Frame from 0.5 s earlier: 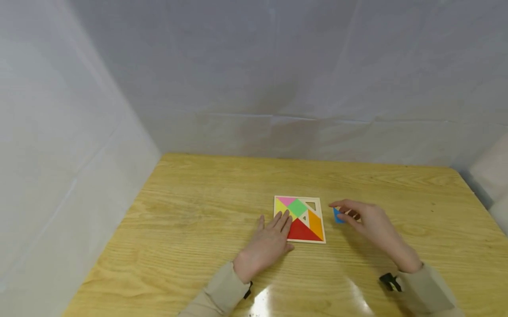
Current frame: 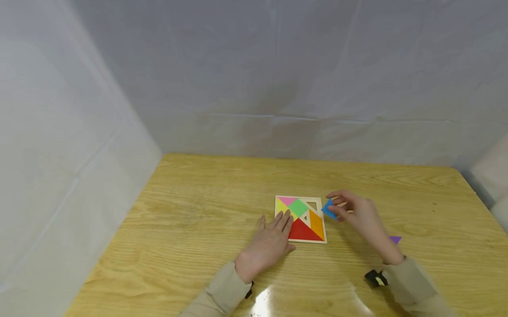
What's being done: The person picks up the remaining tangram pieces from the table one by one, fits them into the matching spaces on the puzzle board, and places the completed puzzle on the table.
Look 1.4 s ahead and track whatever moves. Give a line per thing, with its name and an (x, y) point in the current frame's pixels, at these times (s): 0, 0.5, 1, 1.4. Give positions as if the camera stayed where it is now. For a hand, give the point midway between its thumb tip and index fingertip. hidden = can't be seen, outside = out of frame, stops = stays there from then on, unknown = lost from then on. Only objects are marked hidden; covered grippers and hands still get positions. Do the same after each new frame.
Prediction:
small blue triangle tangram piece: (329, 210) (313, 210) (307, 216) (306, 217)
right hand: (319, 202) (306, 205) (302, 209) (301, 210)

